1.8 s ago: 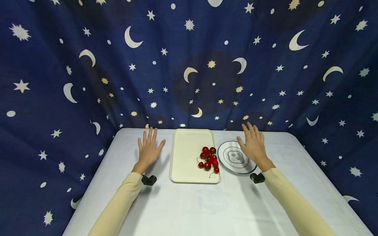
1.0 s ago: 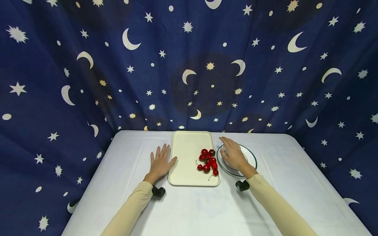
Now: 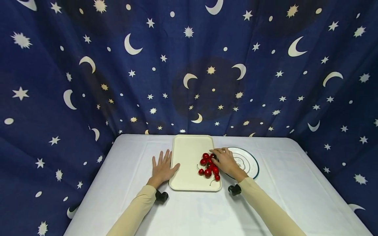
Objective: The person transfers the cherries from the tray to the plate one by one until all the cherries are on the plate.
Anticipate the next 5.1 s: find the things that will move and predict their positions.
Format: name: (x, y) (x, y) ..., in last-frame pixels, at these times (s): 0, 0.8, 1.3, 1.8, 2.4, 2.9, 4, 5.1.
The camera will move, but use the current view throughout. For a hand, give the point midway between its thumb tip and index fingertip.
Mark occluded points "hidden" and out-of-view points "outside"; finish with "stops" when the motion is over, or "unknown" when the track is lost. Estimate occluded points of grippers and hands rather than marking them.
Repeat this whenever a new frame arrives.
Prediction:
dark red cherry: (213, 156) (216, 152) (227, 152) (230, 155) (231, 156) stops
pair of red cherries: (207, 158) (207, 158) (207, 158) (207, 158) (207, 158) (207, 158) (212, 152) (225, 152)
right hand: (217, 155) (221, 152) (232, 152) (236, 154) (227, 150) (211, 153) (216, 153) (233, 152)

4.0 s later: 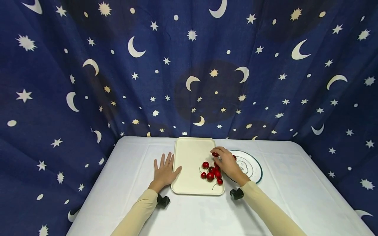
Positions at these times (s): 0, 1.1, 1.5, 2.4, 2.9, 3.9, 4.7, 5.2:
pair of red cherries: (215, 155) (227, 155) (229, 158) (231, 158) stops
red cherry: (206, 165) (206, 165) (206, 165) (206, 165) (206, 165) (210, 158) (229, 156) (227, 159)
right hand: (219, 156) (236, 155) (237, 157) (223, 158) (210, 161) (214, 159) (234, 156) (231, 159)

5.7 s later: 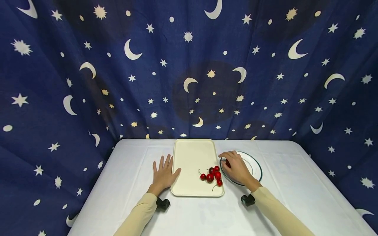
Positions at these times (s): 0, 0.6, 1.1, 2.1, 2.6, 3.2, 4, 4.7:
red cherry: (217, 169) (212, 170) (207, 170) (208, 170) (218, 160) (226, 161) hidden hidden
right hand: (226, 160) (217, 168) (213, 171) (214, 171) (221, 162) (230, 162) (220, 169) (222, 171)

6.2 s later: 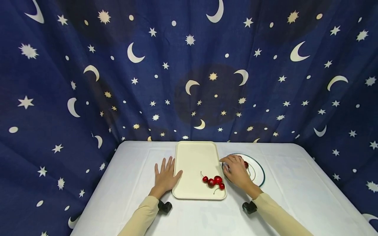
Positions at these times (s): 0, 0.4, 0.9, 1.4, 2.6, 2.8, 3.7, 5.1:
small red cherry: (205, 180) (205, 180) (205, 180) (205, 177) (229, 165) (229, 166) (234, 162) (234, 162)
red cherry: (211, 182) (211, 182) (211, 182) (211, 182) (211, 182) (211, 182) (213, 180) (229, 168)
right hand: (229, 164) (216, 170) (208, 180) (209, 180) (233, 166) (231, 164) (214, 183) (231, 169)

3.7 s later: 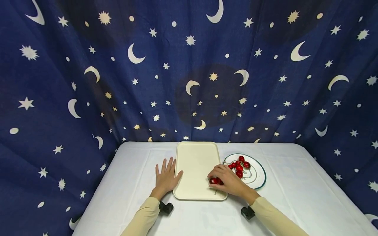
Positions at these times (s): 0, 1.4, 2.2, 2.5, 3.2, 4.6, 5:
red cherry: (214, 180) (230, 168) hidden hidden hidden hidden hidden
red cherry: (220, 179) (220, 179) (220, 179) (220, 179) (221, 176) (231, 167) (232, 166)
right hand: (215, 184) (232, 169) (226, 173) (224, 179) (226, 177) (233, 168) (226, 178)

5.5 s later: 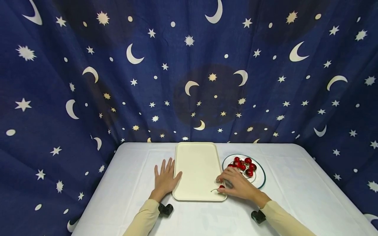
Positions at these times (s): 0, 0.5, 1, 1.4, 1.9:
small long-stemmed red cherry: (221, 188) (221, 184) (229, 166) (229, 169) (234, 168)
right hand: (223, 187) (225, 187) (232, 169) (233, 170) (233, 167)

